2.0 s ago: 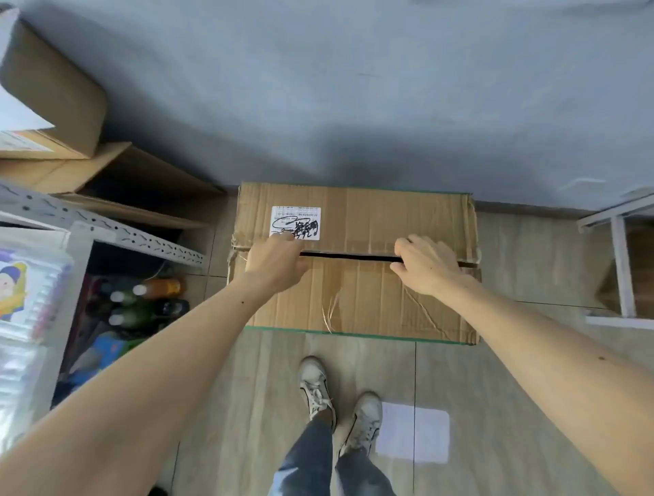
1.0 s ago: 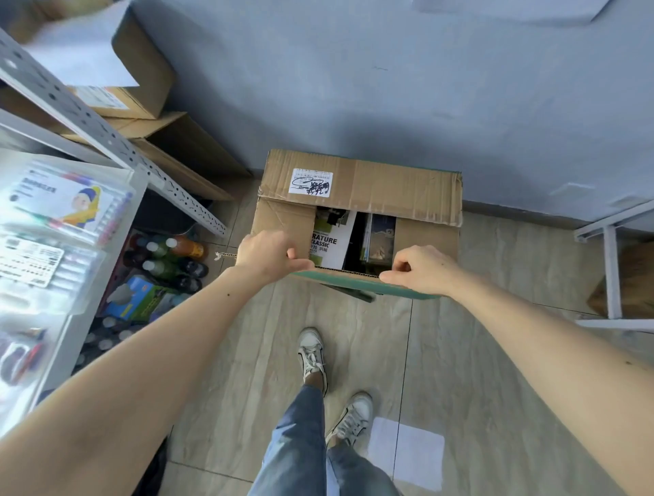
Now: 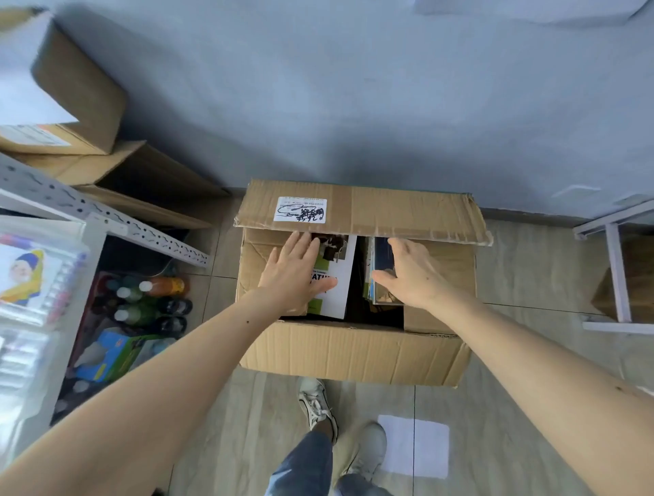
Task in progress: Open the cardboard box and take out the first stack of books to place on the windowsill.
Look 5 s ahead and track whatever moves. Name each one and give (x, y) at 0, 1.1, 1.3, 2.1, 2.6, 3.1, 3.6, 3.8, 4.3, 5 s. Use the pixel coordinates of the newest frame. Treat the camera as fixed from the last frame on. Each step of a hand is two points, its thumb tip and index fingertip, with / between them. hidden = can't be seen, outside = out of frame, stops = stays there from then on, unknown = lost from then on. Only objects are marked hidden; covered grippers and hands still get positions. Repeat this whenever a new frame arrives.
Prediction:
brown cardboard box: (358, 278) (358, 253) (357, 260) (356, 270) (359, 279) (352, 277) (360, 269) (359, 268) (369, 270) (369, 270)
book stack with navy cover: (380, 264) (380, 264) (380, 264) (380, 264) (380, 264) (380, 264) (380, 264) (380, 264) (380, 264) (413, 249)
left hand: (335, 276)/(314, 234) (342, 254)/(322, 227) (340, 262)/(320, 246) (313, 263)/(303, 218) (287, 252)/(278, 214) (263, 288)/(207, 252) (295, 288)/(251, 259) (307, 284)/(267, 257) (386, 270)/(353, 248) (407, 271)/(382, 271)
right hand: (372, 269)/(392, 235) (386, 244)/(393, 228) (389, 256)/(403, 241) (399, 269)/(431, 233) (445, 270)/(447, 236) (434, 285)/(486, 224) (440, 293)/(495, 254) (434, 285)/(483, 254) (419, 246)/(442, 244) (426, 238)/(436, 243)

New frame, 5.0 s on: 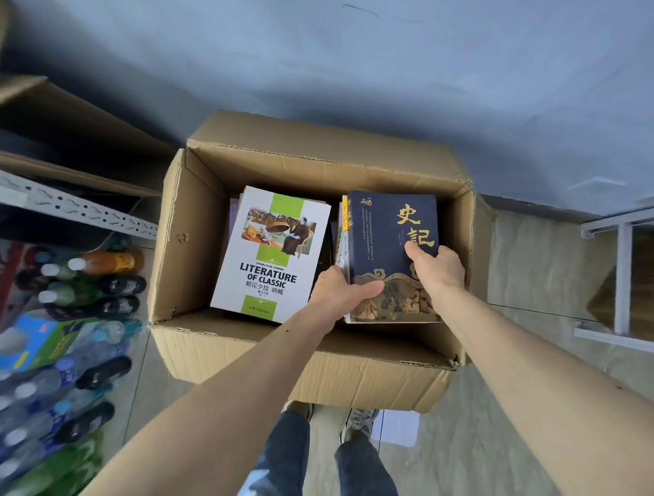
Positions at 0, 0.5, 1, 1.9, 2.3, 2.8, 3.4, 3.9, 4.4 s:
book stack with navy cover: (391, 256) (394, 233) hidden hidden hidden hidden hidden hidden hidden
left hand: (382, 283)/(353, 277) (374, 278)/(335, 260) unknown
right hand: (410, 240)/(423, 245) (395, 202)/(398, 212) unknown

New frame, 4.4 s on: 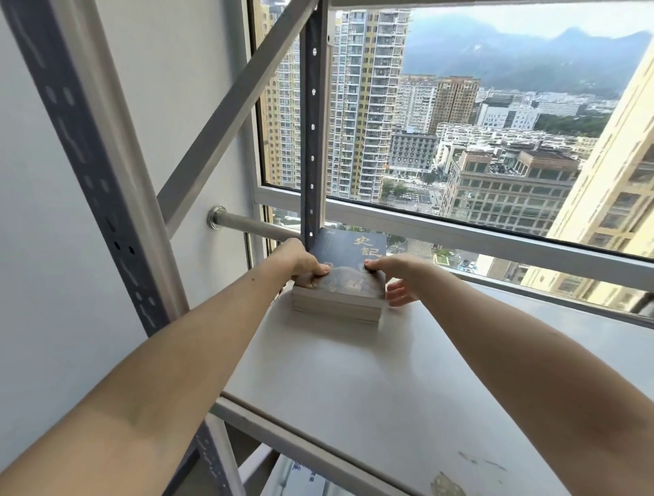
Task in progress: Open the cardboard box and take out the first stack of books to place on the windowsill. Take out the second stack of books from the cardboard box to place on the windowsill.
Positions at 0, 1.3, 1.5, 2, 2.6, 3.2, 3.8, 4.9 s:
book stack with navy cover: (345, 273) hidden hidden hidden hidden hidden hidden (333, 267)

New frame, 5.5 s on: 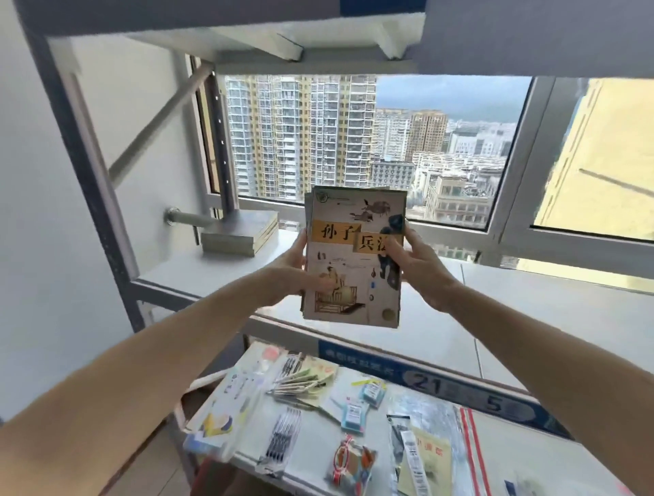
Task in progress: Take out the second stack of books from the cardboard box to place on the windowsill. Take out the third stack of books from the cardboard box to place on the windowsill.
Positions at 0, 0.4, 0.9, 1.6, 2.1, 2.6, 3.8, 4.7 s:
book stack with cream and orange cover: (355, 256) (300, 231) (296, 231) (305, 230) (301, 237) stops
left hand: (329, 291)/(328, 228) (276, 255)/(265, 201) (274, 258)/(262, 203) (285, 238)/(285, 233) (282, 233)/(282, 232) (300, 219)/(304, 209) unknown
right hand: (386, 239)/(380, 226) (320, 224)/(324, 205) (305, 230)/(329, 203) (315, 221)/(321, 225) (311, 224)/(320, 236) (337, 230)/(347, 242) unknown

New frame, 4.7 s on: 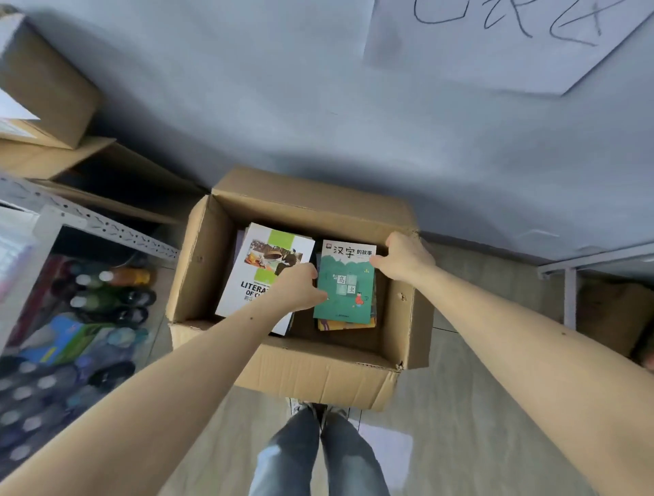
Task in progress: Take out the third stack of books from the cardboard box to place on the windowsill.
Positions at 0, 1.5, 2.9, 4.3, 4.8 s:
left hand: (325, 291)/(315, 272) (339, 291)/(326, 288) unknown
right hand: (373, 255)/(388, 256) (360, 280)/(366, 279) unknown

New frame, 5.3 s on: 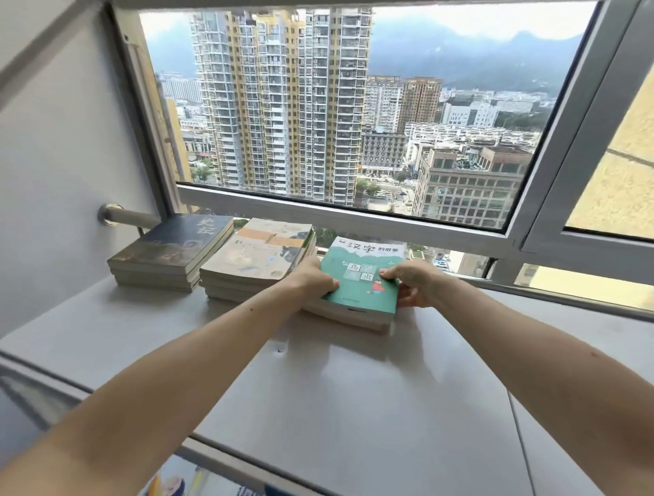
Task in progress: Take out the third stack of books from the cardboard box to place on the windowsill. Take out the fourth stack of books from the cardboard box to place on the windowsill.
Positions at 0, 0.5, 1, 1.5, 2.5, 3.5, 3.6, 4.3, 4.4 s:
book stack with green cover: (358, 281) (352, 281) (339, 271) stops
left hand: (336, 282)/(333, 276) (333, 278)/(329, 257) (576, 357)/(577, 340) unknown
right hand: (380, 280)/(381, 280) (387, 285)/(401, 295) outside unknown

